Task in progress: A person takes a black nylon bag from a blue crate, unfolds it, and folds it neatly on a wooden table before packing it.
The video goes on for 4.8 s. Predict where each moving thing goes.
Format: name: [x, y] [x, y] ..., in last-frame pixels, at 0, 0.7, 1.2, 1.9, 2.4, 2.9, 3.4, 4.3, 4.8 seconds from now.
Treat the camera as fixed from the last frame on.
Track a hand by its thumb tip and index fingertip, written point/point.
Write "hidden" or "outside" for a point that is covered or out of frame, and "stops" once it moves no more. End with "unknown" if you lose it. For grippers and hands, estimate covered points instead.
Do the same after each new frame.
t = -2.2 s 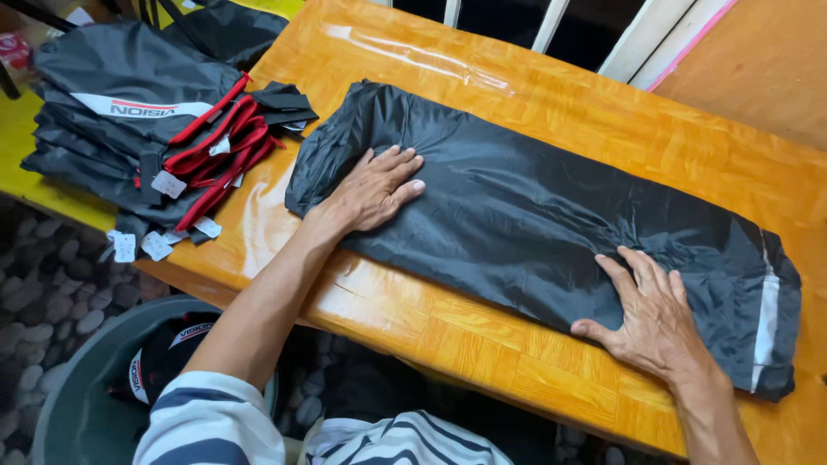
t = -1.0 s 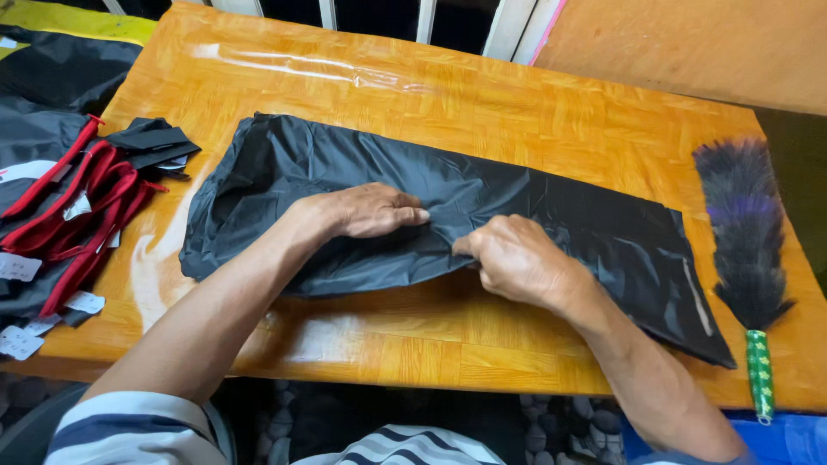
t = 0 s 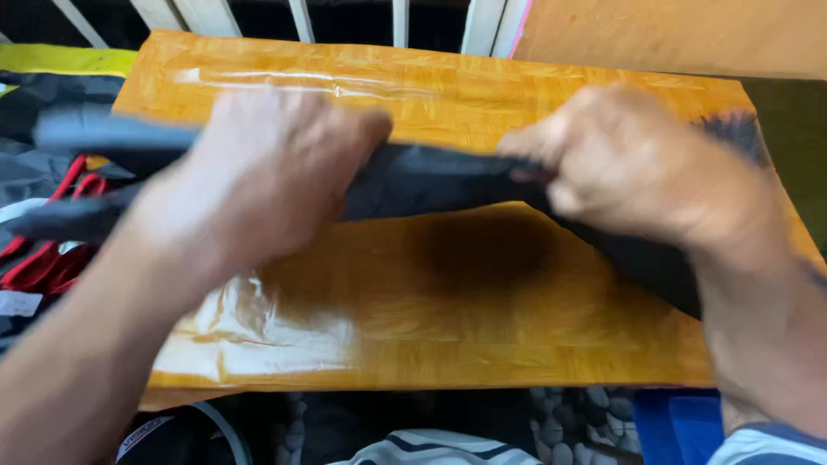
black nylon bag with silver stripe: [439, 178] [476, 181] [448, 199] [458, 190] [447, 216] [460, 218] [441, 227] [441, 225] [423, 215]
left hand: [323, 173]/[355, 155] [369, 118]/[381, 108] [374, 132]/[391, 116] [452, 252]/[459, 214] [452, 252]/[445, 237] [429, 258]/[418, 219] [405, 219]/[388, 205] [409, 214]/[391, 194] [408, 219]/[389, 197]
right hand: [552, 185]/[522, 191] [577, 112]/[558, 104] [535, 152]/[529, 131] [445, 141]/[445, 121] [451, 218]/[451, 220] [446, 235]/[447, 237] [566, 261]/[566, 267] [454, 297]/[461, 277] [555, 253]/[554, 259]

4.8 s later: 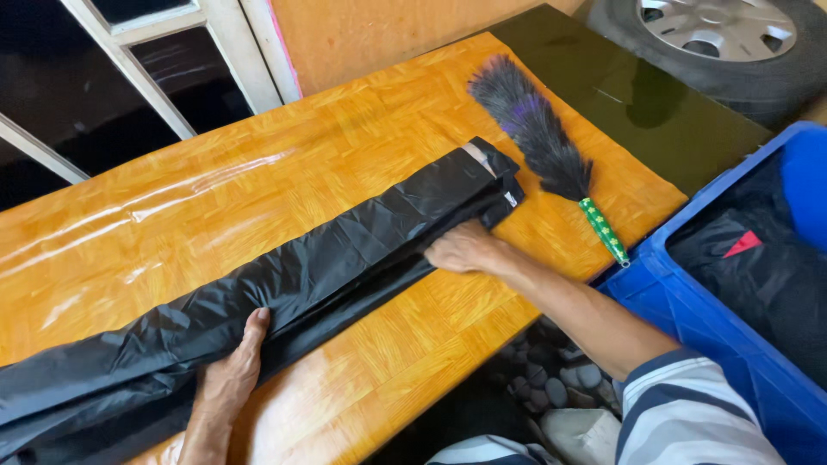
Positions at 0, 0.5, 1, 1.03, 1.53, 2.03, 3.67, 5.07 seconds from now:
black nylon bag with silver stripe: [278, 294] [273, 298] [280, 295] [281, 296] [285, 297] [289, 296] [272, 295] [356, 273]
left hand: [260, 311]/[234, 298] [258, 310]/[234, 305] [260, 312]/[230, 301] [261, 313]/[228, 300] [265, 311]/[226, 297] [267, 314]/[221, 300] [264, 315]/[233, 313] [132, 383]/[136, 380]
right hand: [417, 252]/[423, 254] [499, 180]/[489, 153] [535, 158]/[537, 156] [535, 161]/[536, 160] [516, 194]/[529, 182] [527, 188]/[522, 182] [494, 199]/[513, 209] [277, 314]/[255, 273]

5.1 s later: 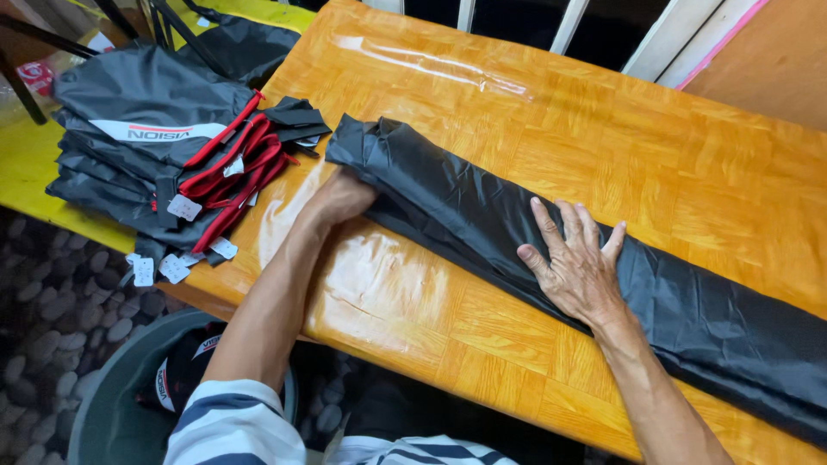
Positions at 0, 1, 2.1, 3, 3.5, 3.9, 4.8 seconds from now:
black nylon bag with silver stripe: [601, 278] [582, 263] [549, 253] [526, 230] [546, 266] [499, 254] [553, 282]
left hand: [385, 189]/[385, 189] [351, 132]/[338, 114] [470, 210]/[428, 147] [458, 210]/[438, 124] [432, 239]/[426, 159] [491, 305]/[529, 213] [412, 225]/[390, 154]
right hand: [524, 246]/[535, 202] [499, 262]/[529, 199] [496, 265]/[523, 207] [497, 270]/[519, 208] [478, 270]/[510, 209] [498, 286]/[525, 223] [671, 329]/[736, 284]

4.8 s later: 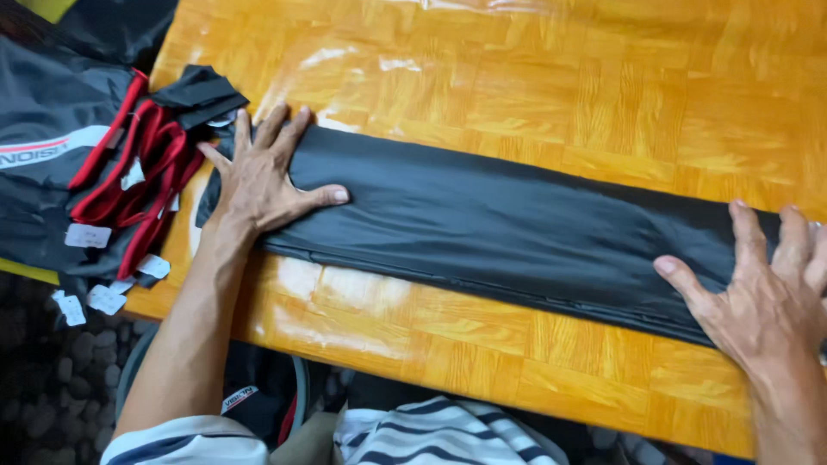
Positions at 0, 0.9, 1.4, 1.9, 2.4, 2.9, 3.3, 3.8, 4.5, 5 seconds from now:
black nylon bag with silver stripe: [517, 235] [464, 217] [472, 223] [467, 223] [385, 216] [392, 212] stops
left hand: [346, 198]/[311, 116] [632, 319]/[684, 235] [643, 317]/[702, 241] [643, 310]/[669, 223] [580, 142]/[640, 145] [550, 207]/[552, 163] [542, 205]/[578, 168] [532, 205]/[561, 165] [560, 270]/[571, 191] [530, 278]/[537, 168]
right hand: [661, 266]/[739, 203] [817, 256]/outside outside [679, 263]/[723, 266] [638, 298]/[611, 237] [615, 300]/[587, 238] [642, 326]/[598, 243] [586, 170]/[600, 183] [590, 179]/[622, 165] [520, 259]/[546, 198]

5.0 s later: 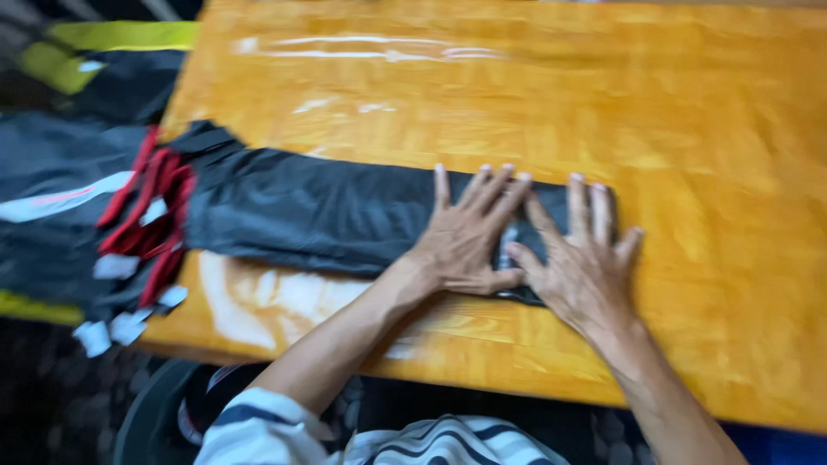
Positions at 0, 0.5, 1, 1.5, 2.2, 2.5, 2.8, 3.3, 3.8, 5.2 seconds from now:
black nylon bag with silver stripe: [394, 222] [439, 230] [529, 249] [522, 250] [502, 239] [498, 240] [496, 241] [494, 246] [470, 250] [460, 259]
left hand: [514, 270]/[510, 176] [430, 269]/[396, 170] [542, 293]/[510, 193] [577, 248]/[551, 175] [639, 240]/[653, 230] [634, 233]/[650, 225] [634, 230]/[648, 223] [623, 231]/[637, 218] [644, 152]/[623, 180] [558, 202]/[552, 187]
right hand: [504, 252]/[520, 200] [563, 273]/[579, 207] [644, 237]/[669, 198] [637, 230]/[661, 198] [718, 287]/outside [701, 254]/[765, 262] [666, 264]/[703, 265] [653, 284]/[680, 273] [644, 310]/[626, 301] [569, 157]/[587, 189]

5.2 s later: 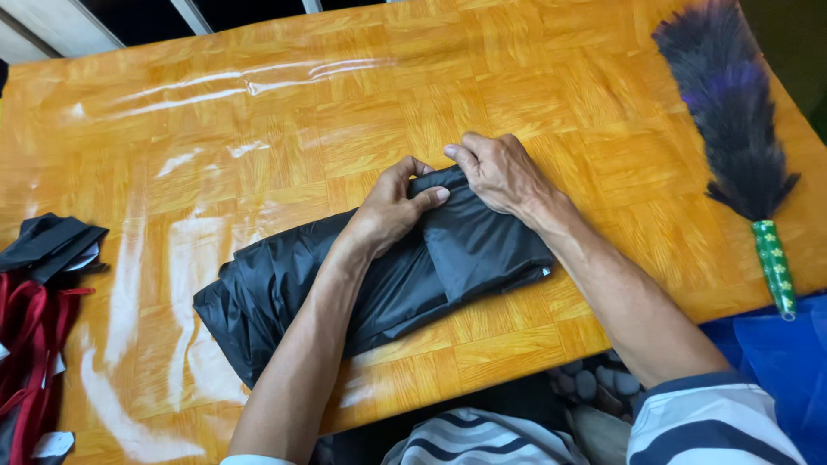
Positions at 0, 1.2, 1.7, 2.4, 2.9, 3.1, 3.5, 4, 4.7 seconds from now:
black nylon bag with silver stripe: [381, 278] [385, 270] [359, 279] [369, 245] [373, 235] [366, 239] [369, 235] [366, 237] [377, 245]
left hand: [453, 191]/[443, 178] [449, 194]/[438, 172] [438, 193]/[412, 160] [424, 200]/[422, 172] [431, 190]/[429, 165] [435, 193]/[431, 169] [445, 205]/[441, 157] [471, 280]/[447, 169] [466, 281]/[423, 169]
right hand: [448, 146]/[474, 170] [561, 270]/[521, 226] [421, 249]/[417, 177] [434, 232]/[431, 168] [432, 227]/[444, 157] [434, 229]/[458, 149] [458, 184]/[452, 163] [497, 170]/[505, 128] [426, 259]/[400, 181]

